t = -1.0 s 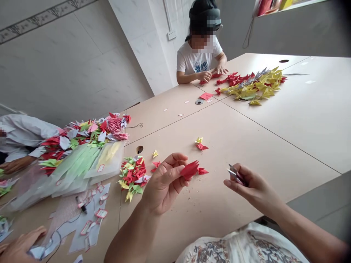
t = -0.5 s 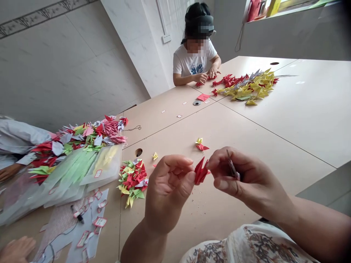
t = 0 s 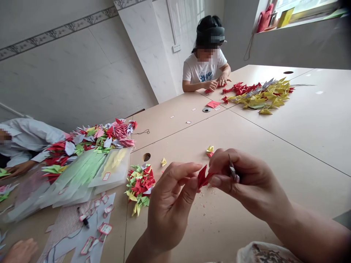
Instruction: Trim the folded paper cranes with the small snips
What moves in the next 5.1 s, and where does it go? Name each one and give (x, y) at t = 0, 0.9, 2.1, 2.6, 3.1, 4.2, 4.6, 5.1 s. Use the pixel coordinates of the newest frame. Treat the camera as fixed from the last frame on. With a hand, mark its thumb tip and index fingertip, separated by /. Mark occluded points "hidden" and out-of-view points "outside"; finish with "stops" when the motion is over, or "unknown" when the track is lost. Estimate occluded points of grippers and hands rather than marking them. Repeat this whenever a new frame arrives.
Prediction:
red paper crane: (203, 177) (189, 170) (198, 172) (197, 174) (184, 166) (186, 173) stops
small metal snips: hidden (222, 162) (217, 159) (221, 158) (220, 167) (206, 177) stops
left hand: (200, 175)/(201, 165) (195, 163)/(187, 160) (202, 174)/(204, 173) (201, 171)/(202, 176) (188, 164)/(180, 162) (189, 175)/(177, 180) (190, 179)/(178, 181) (188, 178)/(178, 181)

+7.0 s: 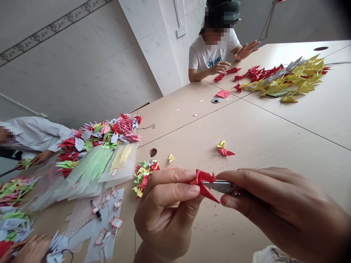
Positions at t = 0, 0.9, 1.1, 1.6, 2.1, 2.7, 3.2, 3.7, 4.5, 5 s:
left hand: (198, 184)/(195, 190) (202, 188)/(200, 191) (200, 186)/(198, 189) (200, 184)/(198, 191) (201, 189)/(200, 192) (199, 191)/(197, 191) (202, 186)/(200, 193) (199, 189)/(200, 189) (196, 185)/(202, 185) (196, 187)/(200, 186)
right hand: (224, 194)/(212, 198) (224, 193)/(221, 203) (224, 191)/(226, 205) (226, 194)/(218, 198) (213, 223)/(210, 197) (217, 233)/(214, 197) (229, 196)/(229, 206) (233, 196)/(226, 201) (223, 191)/(221, 198) (223, 192)/(232, 206)

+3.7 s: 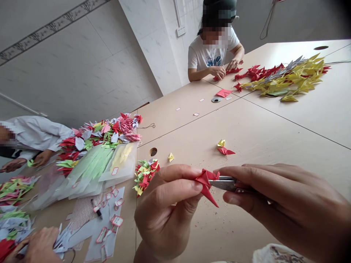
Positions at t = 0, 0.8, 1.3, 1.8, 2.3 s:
right hand: (233, 193)/(226, 198) (223, 189)/(222, 196) (224, 189)/(232, 203) (223, 192)/(222, 198) (225, 189)/(222, 196)

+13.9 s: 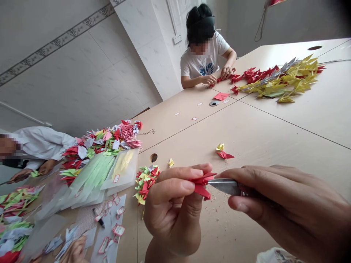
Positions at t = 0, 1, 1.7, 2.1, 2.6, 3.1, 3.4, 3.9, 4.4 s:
red paper crane: (202, 184) (210, 180) (212, 181) (211, 181) (211, 180) (211, 181) (211, 179) (205, 176) (205, 172)
left hand: (207, 185)/(193, 189) (208, 165)/(209, 169) (205, 178)/(202, 179) (202, 177)/(200, 178) (202, 179)/(202, 179) (202, 176)/(202, 178) (198, 175)/(200, 179) (197, 173)/(195, 176) (198, 176)/(193, 177)
right hand: (223, 204)/(221, 197) (230, 195)/(220, 193) (229, 199)/(231, 206) (226, 196)/(219, 196) (233, 202)/(228, 207) (226, 198)/(221, 198) (231, 197)/(227, 203) (228, 207)/(221, 198) (227, 248)/(221, 196)

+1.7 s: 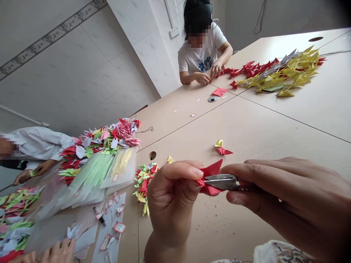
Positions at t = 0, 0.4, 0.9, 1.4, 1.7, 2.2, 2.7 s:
red paper crane: (209, 179) (208, 178) (208, 178) (208, 178) (208, 177) (202, 174) (202, 169)
left hand: (202, 175)/(198, 177) (199, 174)/(197, 176) (199, 176)/(198, 177) (199, 174)/(198, 176) (196, 173)/(197, 177) (194, 171)/(191, 175) (195, 173)/(190, 175)
right hand: (227, 196)/(229, 203) (224, 193)/(217, 194) (231, 200)/(226, 204) (224, 195)/(218, 195) (229, 194)/(225, 201) (226, 204)/(219, 195) (225, 245)/(219, 193)

